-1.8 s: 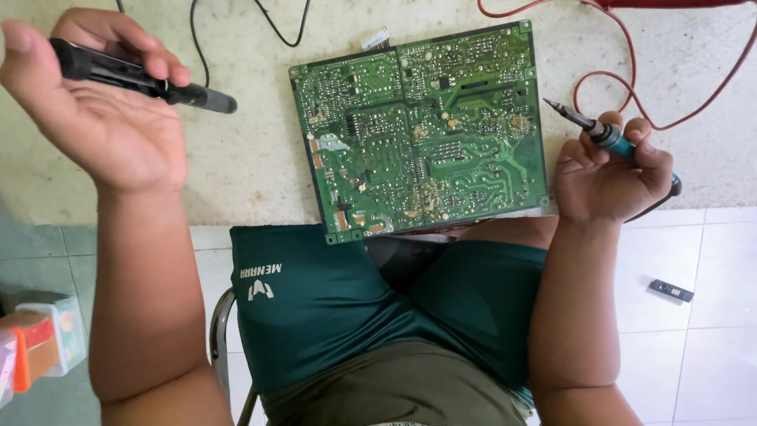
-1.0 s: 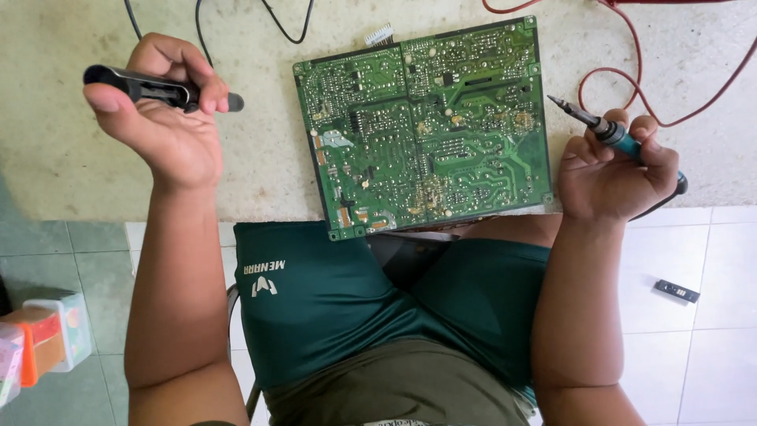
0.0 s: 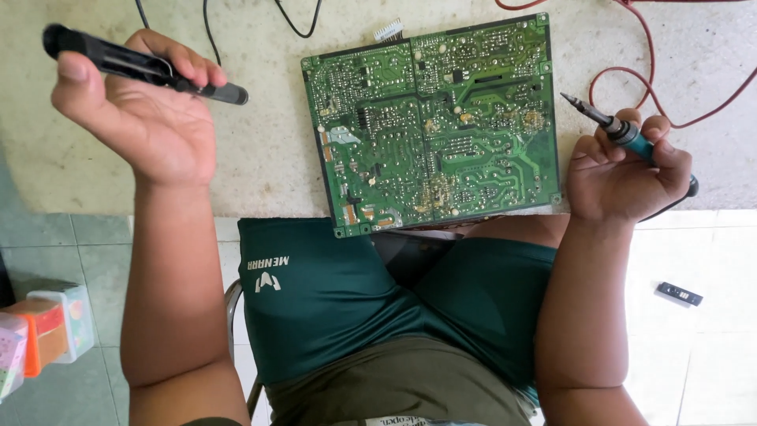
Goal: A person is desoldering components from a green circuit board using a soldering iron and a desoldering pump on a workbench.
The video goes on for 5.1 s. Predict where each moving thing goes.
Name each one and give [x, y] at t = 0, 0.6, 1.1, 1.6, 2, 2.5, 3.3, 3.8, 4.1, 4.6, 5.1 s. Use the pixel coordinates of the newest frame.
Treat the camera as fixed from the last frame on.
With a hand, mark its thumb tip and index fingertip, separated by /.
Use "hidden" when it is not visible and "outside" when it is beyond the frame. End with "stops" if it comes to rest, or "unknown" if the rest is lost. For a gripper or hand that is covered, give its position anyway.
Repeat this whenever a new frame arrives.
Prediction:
black desoldering pump: [148, 69] [151, 70] [117, 137] [279, 159] [285, 160] [287, 161] [291, 163] [97, 183] [162, 218] [211, 220] [174, 207]
teal soldering iron: [628, 137] [627, 138] [573, 177] [540, 197] [528, 194] [525, 193] [526, 193] [539, 179] [542, 179] stops
left hand: [69, 68]/[179, 74] [148, 73]/[150, 49] [127, 121]/[118, 119] [265, 161]/[264, 147] [273, 163]/[270, 148] [277, 164]/[272, 149] [288, 167]/[282, 154] [101, 184]/[85, 174] [87, 266]/[196, 223] [178, 247]/[257, 209] [154, 210]/[181, 191]
right hand: [656, 146]/[649, 141] [654, 147]/[648, 140] [573, 182]/[583, 170] [519, 193]/[540, 190] [509, 193]/[531, 192] [506, 190]/[528, 192] [506, 191]/[528, 192] [541, 179]/[556, 176] [548, 180]/[560, 174] stops

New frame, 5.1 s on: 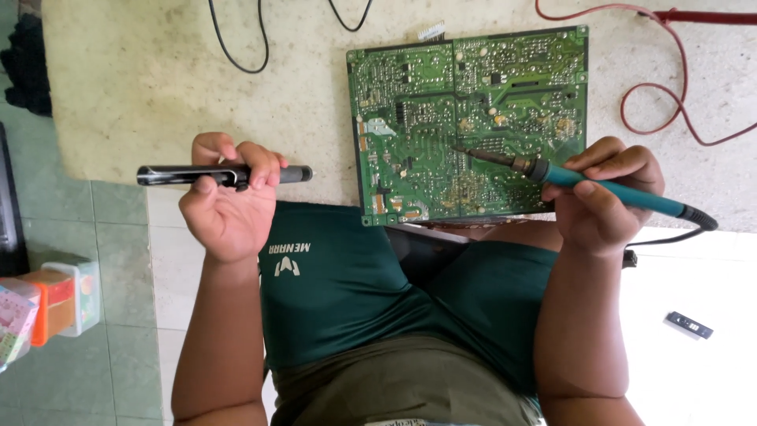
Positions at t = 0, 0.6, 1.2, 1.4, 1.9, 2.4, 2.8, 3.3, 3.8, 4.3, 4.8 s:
black desoldering pump: [225, 175] [193, 169] [331, 99] [331, 102] [325, 103] [333, 132] [329, 134] [330, 141] [331, 142] [223, 159] [227, 165]
teal soldering iron: [578, 182] [573, 168] [571, 186] [563, 187] [574, 197] [563, 197] [563, 197] [563, 198] [563, 198] [563, 196] [568, 191]
left hand: [208, 176]/[231, 161] [204, 167]/[208, 153] [313, 88]/[326, 84] [317, 95]/[330, 89] [310, 98]/[323, 91] [330, 130]/[339, 124] [329, 134]/[338, 126] [345, 148]/[352, 136] [348, 150]/[352, 138] [243, 159]/[245, 149] [157, 201]/[259, 173]
right hand: [585, 181]/[596, 177] [580, 176]/[598, 165] [561, 181]/[579, 182] [549, 182]/[569, 186] [561, 191]/[578, 190] [546, 195]/[563, 192] [545, 196]/[562, 192] [544, 195]/[562, 192] [545, 196]/[562, 192] [548, 194]/[564, 190] [562, 190]/[576, 186]

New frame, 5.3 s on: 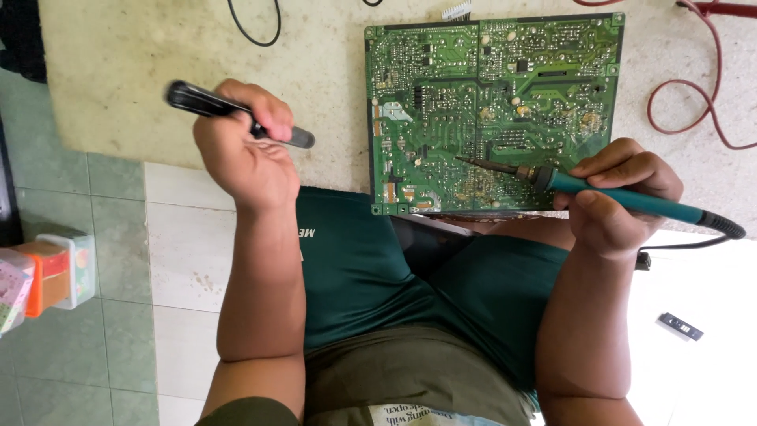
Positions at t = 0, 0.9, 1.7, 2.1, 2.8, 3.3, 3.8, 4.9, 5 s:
black desoldering pump: [240, 116] [240, 109] [334, 98] [334, 98] [328, 111] [332, 113] [181, 116] [287, 146] [287, 145]
teal soldering iron: [589, 191] [563, 195] [560, 193] stops
left hand: [245, 118]/[266, 125] [254, 103]/[221, 65] [332, 93]/[326, 77] [334, 94]/[325, 78] [346, 118]/[334, 97] [353, 120]/[341, 101] [215, 116]/[193, 102] [242, 153]/[325, 156] [258, 151]/[309, 140]
right hand: [581, 188]/[596, 185] [552, 192]/[565, 189] [543, 189]/[561, 190] stops

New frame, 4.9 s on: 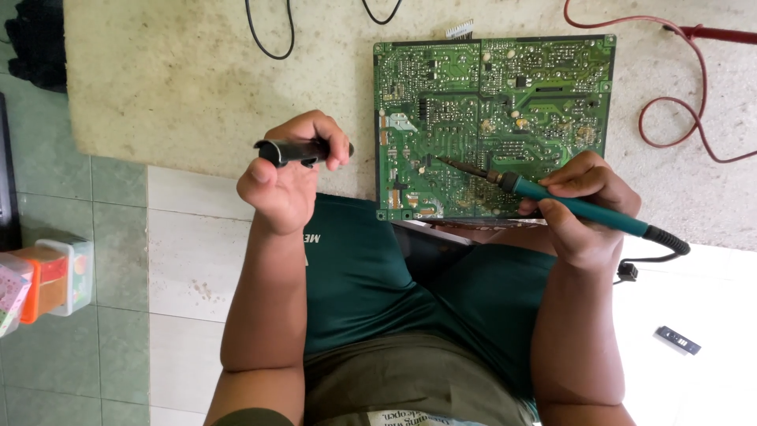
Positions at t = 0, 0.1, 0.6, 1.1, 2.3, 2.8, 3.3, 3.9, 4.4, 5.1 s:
black desoldering pump: [304, 151] [304, 150] [285, 138] [278, 134] [276, 173] [327, 153] [278, 140] [333, 177] [347, 176] [259, 163]
left hand: [265, 156]/[338, 162] [279, 155]/[323, 147] [276, 140]/[296, 127] [304, 131]/[310, 126] [213, 200]/[300, 187] [336, 162]/[358, 161] [306, 144]/[309, 142] [356, 176]/[360, 170] [374, 177]/[380, 172] [292, 155]/[295, 155]

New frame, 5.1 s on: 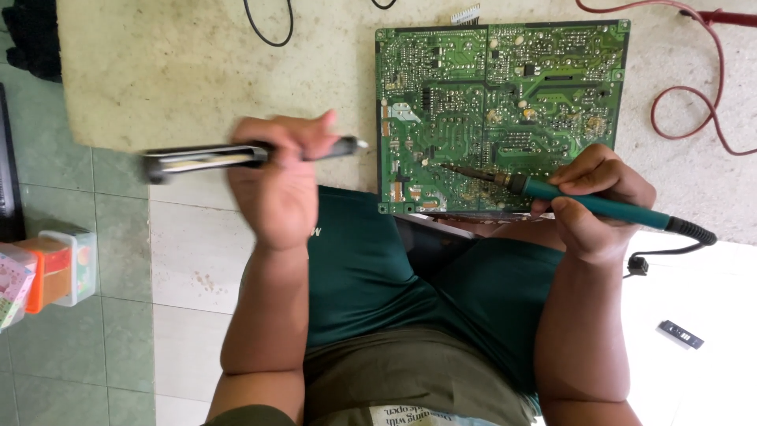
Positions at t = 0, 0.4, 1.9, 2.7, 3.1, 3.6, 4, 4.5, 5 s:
black desoldering pump: [255, 155] [246, 159] [245, 130] [330, 159] [341, 160] [303, 156] [233, 152] [261, 156] [249, 151]
left hand: [290, 147]/[293, 147] [170, 207]/[278, 172] [260, 126]/[262, 118] [347, 161]/[351, 148] [359, 164]/[363, 150] [322, 155]/[324, 144] [224, 170]/[262, 154] [244, 178]/[291, 168] [238, 152]/[272, 150]

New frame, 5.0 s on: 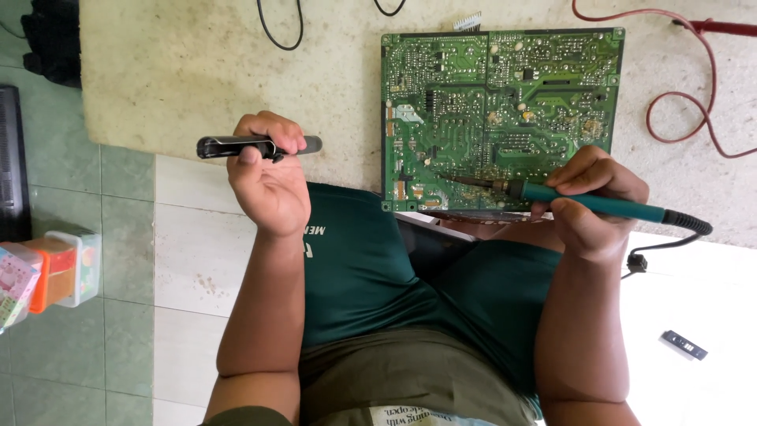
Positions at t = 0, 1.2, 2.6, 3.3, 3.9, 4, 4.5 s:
black desoldering pump: [260, 147] [253, 127] [308, 156] [515, 154] [520, 160] stops
teal soldering iron: [568, 199] [685, 149] [672, 241] [662, 276] stops
left hand: [250, 148]/[282, 147] [278, 118]/[274, 124] [312, 152]/[317, 135] [526, 160]/[539, 143] [536, 168]/[540, 151] stops
right hand: [555, 197]/[564, 194] [719, 156]/[711, 153] [703, 257]/[691, 236] [660, 279]/[662, 272] [658, 281]/[660, 280] stops

